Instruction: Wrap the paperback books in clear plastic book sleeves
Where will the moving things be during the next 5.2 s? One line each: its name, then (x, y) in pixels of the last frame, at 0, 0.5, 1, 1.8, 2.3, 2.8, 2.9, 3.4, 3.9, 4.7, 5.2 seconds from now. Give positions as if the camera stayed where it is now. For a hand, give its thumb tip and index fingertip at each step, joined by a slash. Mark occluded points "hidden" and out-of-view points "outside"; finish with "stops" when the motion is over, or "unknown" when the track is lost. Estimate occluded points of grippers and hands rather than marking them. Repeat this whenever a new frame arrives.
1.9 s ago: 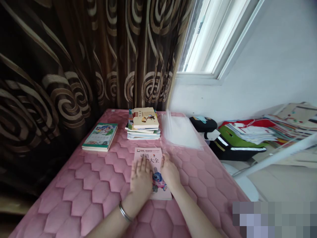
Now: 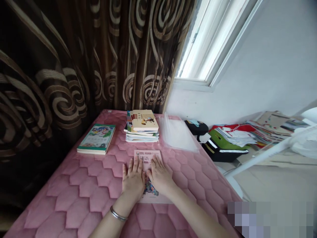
pink paperback book: (148, 175) (149, 175) (150, 175) (149, 176) (151, 175) (152, 175) (152, 175) (158, 169) (147, 170) (149, 177) (149, 177)
clear plastic book sleeve: (148, 173) (149, 173) (150, 173) (149, 174) (151, 174) (152, 173) (152, 173) (158, 169) (147, 170) (148, 177) (149, 177)
left hand: (143, 172)/(142, 159) (142, 172)/(142, 160) (142, 172)/(142, 160) (141, 168)/(138, 156) (141, 171)/(138, 158) (141, 171)/(138, 158) (141, 171)/(138, 158) (140, 169)/(138, 157) (119, 157)/(122, 154) (128, 161)/(132, 158) (129, 161)/(133, 158)
right hand: (149, 170)/(151, 158) (146, 169)/(146, 158) (153, 168)/(157, 157) (155, 168)/(157, 157) (158, 170)/(163, 161) (157, 171)/(158, 169) (157, 173)/(156, 169) (164, 161)/(162, 158) (156, 179)/(147, 175) (163, 194)/(156, 195) (175, 193)/(167, 176)

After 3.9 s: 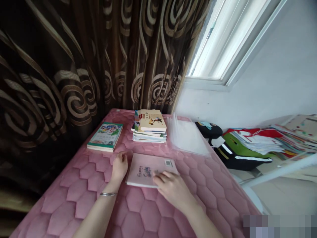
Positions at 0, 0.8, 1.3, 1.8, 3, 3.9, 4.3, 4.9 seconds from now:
pink paperback book: (153, 171) (154, 177) stops
clear plastic book sleeve: (153, 171) (154, 177) (154, 178) (154, 178) (154, 169) (151, 145) stops
left hand: (125, 155)/(129, 152) (134, 160)/(138, 157) (134, 160)/(139, 157) (134, 160)/(140, 158) (129, 165)/(137, 158) (133, 161)/(134, 158) stops
right hand: (161, 180)/(152, 175) (168, 197)/(161, 196) (181, 197)/(173, 178) (184, 209)/(170, 177) (181, 176)/(172, 178) (167, 131)/(168, 131) (161, 168)/(157, 167) (158, 197)/(153, 183)

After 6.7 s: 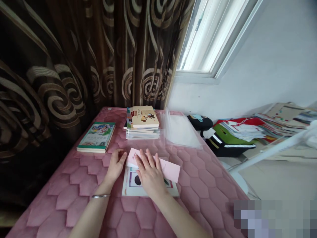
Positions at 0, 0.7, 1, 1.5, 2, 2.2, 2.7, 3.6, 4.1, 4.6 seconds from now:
left hand: (126, 153)/(125, 151) (131, 141)/(129, 141) (132, 142)/(129, 145) (129, 151)/(129, 151) (132, 155)/(130, 144) (133, 156)/(130, 144) (134, 156)/(131, 144) (134, 154)/(129, 143) stops

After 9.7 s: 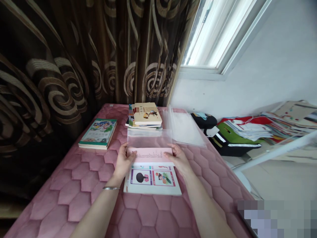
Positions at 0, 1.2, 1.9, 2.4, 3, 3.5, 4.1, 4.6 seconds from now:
right hand: (164, 154)/(166, 145) (164, 153)/(168, 143) (164, 152)/(167, 144) (166, 152)/(168, 143) (165, 152)/(167, 144) (164, 152)/(167, 145) (165, 152)/(164, 146) (158, 159)/(153, 151)

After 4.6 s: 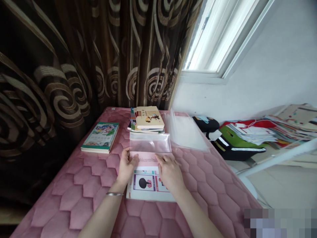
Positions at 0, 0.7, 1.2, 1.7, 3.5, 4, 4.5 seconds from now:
right hand: (161, 163)/(155, 155) (161, 161)/(156, 151) (170, 154)/(166, 149) (168, 154)/(170, 154) unknown

